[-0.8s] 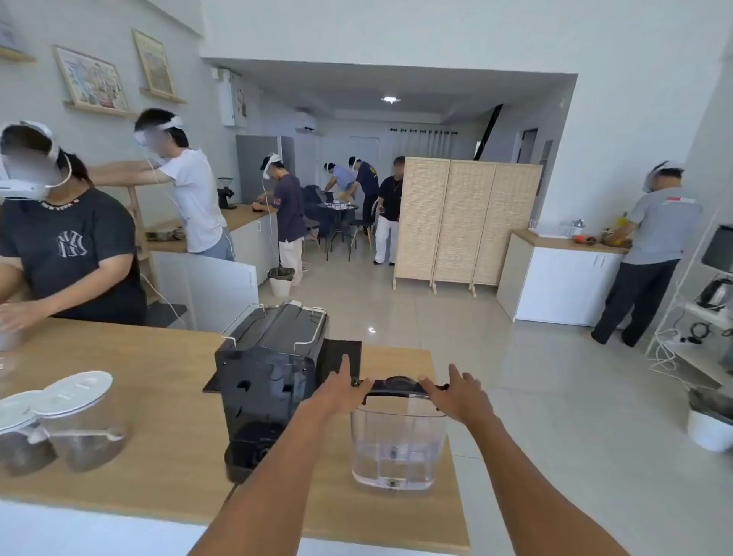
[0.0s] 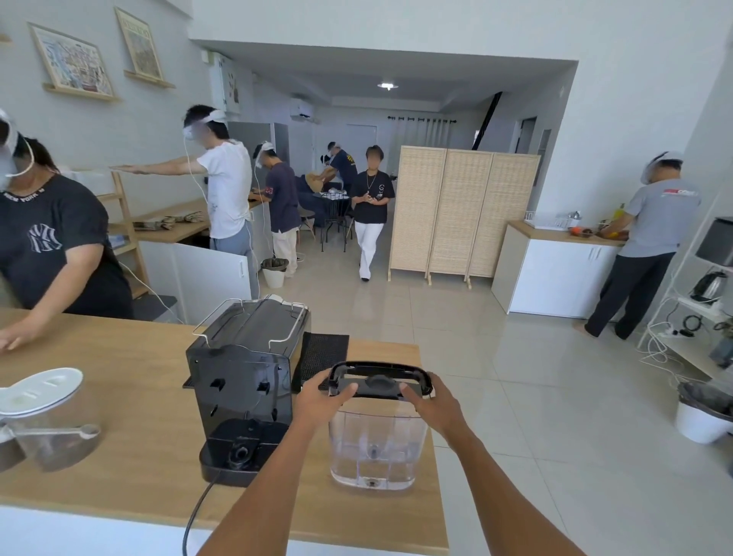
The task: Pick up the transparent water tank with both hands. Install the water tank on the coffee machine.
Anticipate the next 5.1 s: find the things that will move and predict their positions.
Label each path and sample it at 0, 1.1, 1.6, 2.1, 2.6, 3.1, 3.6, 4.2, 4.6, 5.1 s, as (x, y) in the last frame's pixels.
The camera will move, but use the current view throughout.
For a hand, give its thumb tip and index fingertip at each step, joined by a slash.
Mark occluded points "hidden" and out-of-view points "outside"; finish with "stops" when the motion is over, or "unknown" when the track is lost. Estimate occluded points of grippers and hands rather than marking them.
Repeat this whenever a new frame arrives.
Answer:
transparent water tank with black lid: (377, 430) (375, 431) (375, 431) (376, 435) (376, 434) (374, 433) (350, 411) (244, 396) (211, 387) (212, 390)
left hand: (357, 386)/(334, 373) (342, 362)/(329, 377) (339, 363)/(341, 378) (347, 394)/(342, 368) (362, 424)/(346, 371) (358, 429)/(341, 373) (325, 399)/(311, 343) (223, 381)/(210, 320) (192, 376)/(184, 319) (198, 376)/(190, 324)
right hand: (402, 386)/(413, 378) (408, 373)/(418, 378) (414, 368)/(422, 358) (407, 403)/(418, 373) (386, 420)/(416, 372) (387, 430)/(413, 377) (366, 401)/(396, 345) (258, 381)/(298, 321) (228, 376)/(269, 321) (229, 374)/(269, 325)

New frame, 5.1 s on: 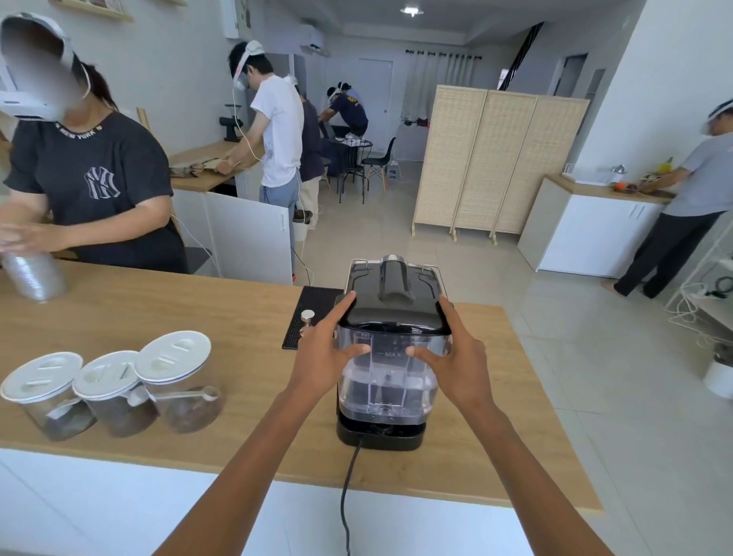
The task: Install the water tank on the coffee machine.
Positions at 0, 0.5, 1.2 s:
left hand: (370, 347)/(353, 291) (371, 356)/(353, 298) (369, 365)/(349, 314)
right hand: (408, 346)/(444, 293) (407, 356)/(443, 305) (407, 369)/(442, 321)

